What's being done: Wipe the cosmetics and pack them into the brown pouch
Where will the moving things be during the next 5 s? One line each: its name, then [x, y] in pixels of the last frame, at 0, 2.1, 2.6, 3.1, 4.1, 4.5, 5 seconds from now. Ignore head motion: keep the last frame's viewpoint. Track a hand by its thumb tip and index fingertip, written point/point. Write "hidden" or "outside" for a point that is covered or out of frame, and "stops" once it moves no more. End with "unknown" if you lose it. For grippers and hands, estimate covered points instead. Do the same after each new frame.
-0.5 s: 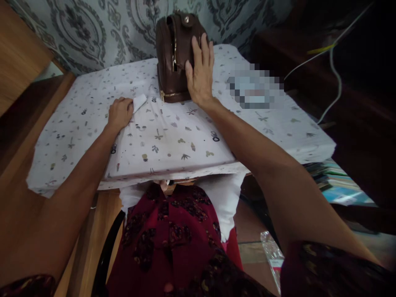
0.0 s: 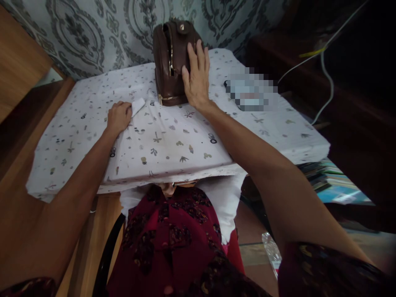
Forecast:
left hand: [129, 109]/[132, 107] [170, 25]/[164, 37] [168, 21]/[165, 23] [170, 17]/[166, 16] [184, 20]/[180, 23] [182, 12]/[180, 16] outside/[177, 4]
right hand: [183, 65]/[184, 44] [162, 57]/[182, 34] stops

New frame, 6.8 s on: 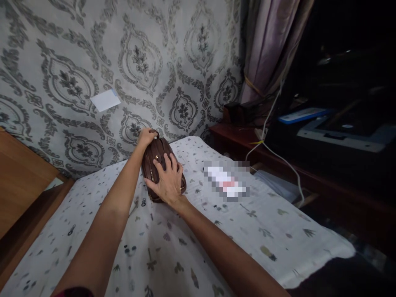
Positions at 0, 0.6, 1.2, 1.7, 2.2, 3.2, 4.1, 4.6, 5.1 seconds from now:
left hand: [156, 134]/[155, 136] [157, 133]/[157, 135] [150, 135]/[148, 138] [144, 140]/[145, 141] [148, 140]/[145, 143] [161, 138]/[158, 141] [155, 143]/[157, 141] [151, 146]/[154, 143] [150, 146]/[151, 143]

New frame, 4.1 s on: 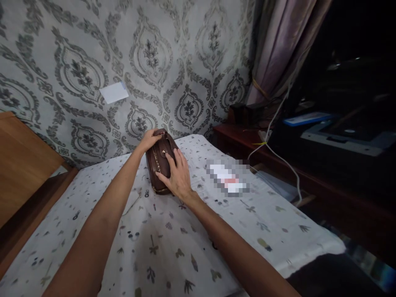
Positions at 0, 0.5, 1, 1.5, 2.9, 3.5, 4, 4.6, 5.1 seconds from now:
left hand: [161, 137]/[163, 135] [157, 140]/[160, 137] [156, 140]/[157, 137] [154, 138]/[154, 140] [169, 135]/[166, 137] [165, 132]/[165, 137] [162, 135]/[158, 139] [153, 142]/[151, 145] [153, 145]/[152, 146]
right hand: [157, 171]/[165, 154] [153, 169]/[164, 154] [153, 172]/[159, 156] [153, 172]/[157, 159] [153, 173]/[157, 158] [152, 173]/[161, 154] stops

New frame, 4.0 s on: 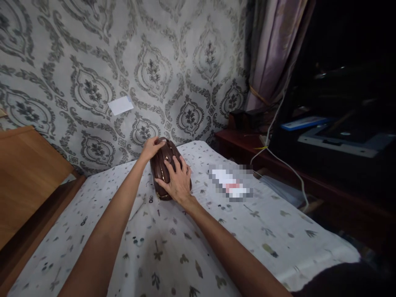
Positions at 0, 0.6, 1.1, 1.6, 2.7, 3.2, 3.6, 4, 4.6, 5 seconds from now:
left hand: [164, 143]/[161, 146] [157, 150]/[154, 152] [156, 153]/[156, 154] [168, 151]/[169, 147] [170, 149]/[169, 147] [155, 153]/[156, 156] [154, 154]/[155, 157] [155, 156]/[154, 160] [171, 151]/[170, 152] [172, 148]/[169, 152]
right hand: [156, 178]/[165, 161] [156, 178]/[164, 161] [156, 178]/[164, 161] [160, 180]/[164, 163] [168, 183]/[169, 169] [169, 187]/[162, 174] [168, 187]/[162, 176] [169, 189]/[162, 175] [167, 190]/[166, 175] [168, 188]/[166, 175]

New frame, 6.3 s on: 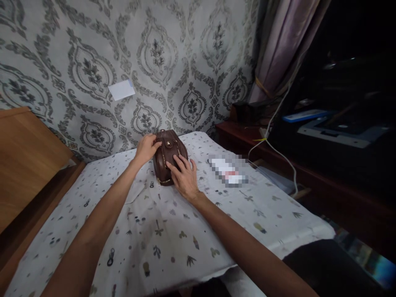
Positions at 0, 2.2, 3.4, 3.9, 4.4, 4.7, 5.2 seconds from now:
left hand: [160, 143]/[157, 146] [161, 147]/[159, 149] [162, 155]/[164, 147] [160, 143]/[160, 147] stops

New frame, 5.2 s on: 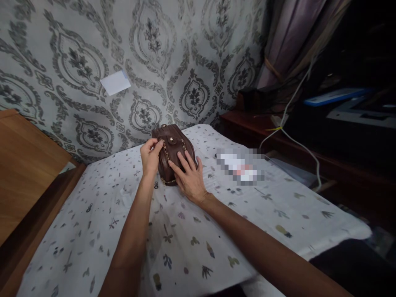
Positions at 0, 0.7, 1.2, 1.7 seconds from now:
left hand: [163, 140]/[161, 145] [167, 142]/[164, 147] [183, 135]/[181, 138] [183, 138]/[182, 140]
right hand: [177, 173]/[168, 161] [176, 174]/[169, 162] [180, 172]/[177, 160] [180, 172]/[177, 160]

